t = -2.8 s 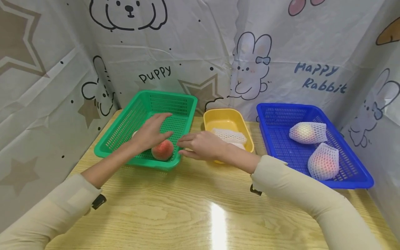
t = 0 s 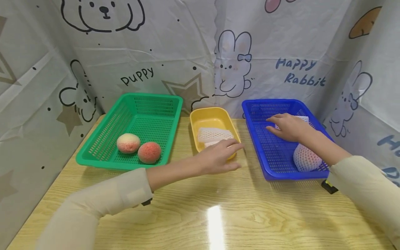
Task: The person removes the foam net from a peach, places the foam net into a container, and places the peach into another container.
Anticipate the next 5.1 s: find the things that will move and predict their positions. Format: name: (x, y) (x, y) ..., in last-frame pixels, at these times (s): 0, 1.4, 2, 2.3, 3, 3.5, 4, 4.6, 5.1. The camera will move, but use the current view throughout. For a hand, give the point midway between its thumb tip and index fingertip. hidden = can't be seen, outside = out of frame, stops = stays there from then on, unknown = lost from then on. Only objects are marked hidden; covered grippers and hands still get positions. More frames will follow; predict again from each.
left hand: (237, 154) (259, 171) (259, 170) (259, 169) (261, 168) (262, 167) stops
right hand: (260, 125) (286, 137) (298, 136) (299, 146) (294, 151) (294, 152) (293, 154) (292, 156) (291, 157)

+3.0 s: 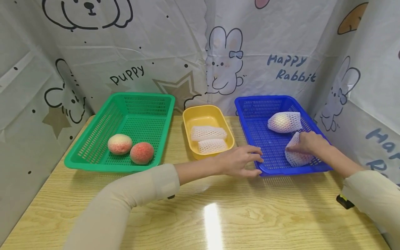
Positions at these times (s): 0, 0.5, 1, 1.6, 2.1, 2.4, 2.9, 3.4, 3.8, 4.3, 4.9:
pale yellow and pink peach: (299, 154) (298, 155) (298, 156) (297, 155) (297, 155) (297, 152) (295, 146) (290, 138) (286, 133) (280, 127) (276, 121)
white foam net sleeve: (296, 152) (296, 153) (295, 154) (294, 154) (294, 154) (294, 151) (292, 145) (288, 137) (284, 132) (277, 125) (274, 119)
left hand: (254, 166) (255, 164) (256, 162) (256, 162) (256, 162) (256, 162) (256, 162) (256, 162) (255, 162) (246, 155) (230, 146)
right hand: (287, 147) (286, 148) (285, 150) (285, 152) (284, 153) (283, 149) (283, 142) (281, 134) (277, 129) (273, 122) (270, 116)

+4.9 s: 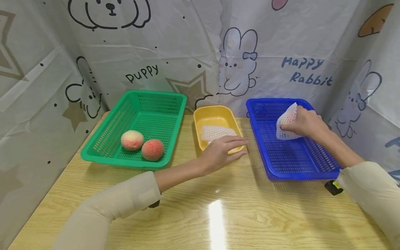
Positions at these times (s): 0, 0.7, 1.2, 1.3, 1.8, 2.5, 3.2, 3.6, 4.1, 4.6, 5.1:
pale yellow and pink peach: (288, 124) (281, 119) (278, 118) (278, 118) (275, 117) (267, 117) (250, 124) (242, 132) (232, 144) (224, 156) (217, 163)
white foam net sleeve: (286, 122) (279, 118) (276, 118) (276, 118) (273, 116) (265, 117) (248, 125) (240, 134) (230, 147) (222, 159) (215, 166)
left hand: (241, 147) (226, 145) (218, 146) (217, 146) (211, 146) (201, 146) (198, 151) (199, 156) (195, 163) (194, 166) (197, 168)
right hand: (282, 119) (276, 115) (273, 113) (273, 113) (271, 111) (261, 114) (243, 124) (235, 133) (223, 145) (216, 157) (209, 162)

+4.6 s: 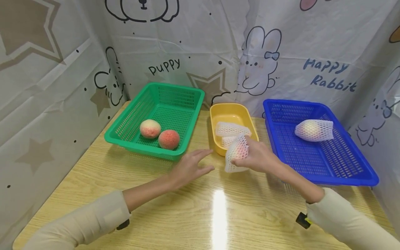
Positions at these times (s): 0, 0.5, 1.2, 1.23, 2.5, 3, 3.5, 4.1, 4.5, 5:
pale yellow and pink peach: (238, 152) (231, 158) (231, 161) (231, 161) (242, 169) (240, 163) stops
white foam net sleeve: (236, 154) (229, 161) (229, 164) (229, 164) (239, 170) (238, 163) stops
left hand: (209, 158) (211, 161) (219, 164) (219, 165) (226, 166) (223, 162) (221, 152) (218, 148) (212, 161) (217, 166)
right hand: (230, 152) (223, 157) (224, 161) (224, 161) (238, 162) (239, 158) (239, 151) (238, 149) (235, 161) (235, 162)

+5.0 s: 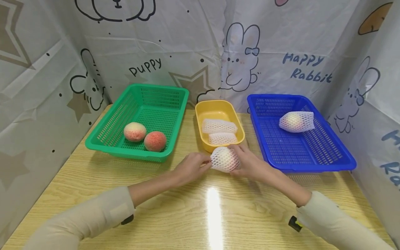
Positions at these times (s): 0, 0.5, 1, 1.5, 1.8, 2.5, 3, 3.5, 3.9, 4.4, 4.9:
pale yellow and pink peach: (226, 160) (227, 160) (228, 159) (227, 159) (228, 151) (227, 140) (224, 136) (217, 134) (212, 131) (204, 126) (195, 123)
white foam net sleeve: (224, 160) (224, 159) (225, 159) (224, 159) (224, 151) (223, 141) (221, 136) (219, 134) (217, 131) (217, 124) (220, 121)
left hand: (206, 165) (208, 164) (220, 161) (217, 159) (216, 152) (217, 142) (209, 139) (206, 136) (205, 133) (199, 125) (190, 123)
right hand: (224, 159) (223, 159) (223, 159) (225, 157) (225, 151) (225, 141) (224, 136) (224, 133) (222, 128) (224, 122) (226, 117)

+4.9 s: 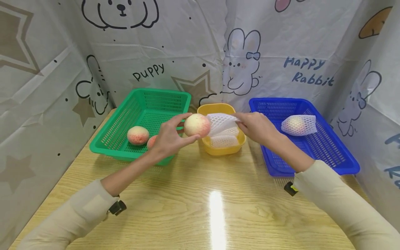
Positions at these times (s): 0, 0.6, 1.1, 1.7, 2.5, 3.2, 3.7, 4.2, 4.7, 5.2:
pale yellow and pink peach: (198, 126) (190, 124) (184, 123) (175, 122) (171, 122) (170, 122) (168, 120) (165, 120) (161, 119) (157, 120)
white foam net sleeve: (222, 124) (217, 117) (215, 115) (213, 115) (213, 108) (212, 131) (210, 128) (207, 127) (220, 121) (220, 121)
left hand: (193, 126) (185, 124) (179, 124) (171, 122) (167, 122) (166, 122) (164, 121) (161, 120) (157, 120) (154, 120)
right hand: (228, 120) (230, 117) (228, 115) (224, 114) (225, 110) (216, 131) (213, 135) (212, 128) (206, 121) (191, 125)

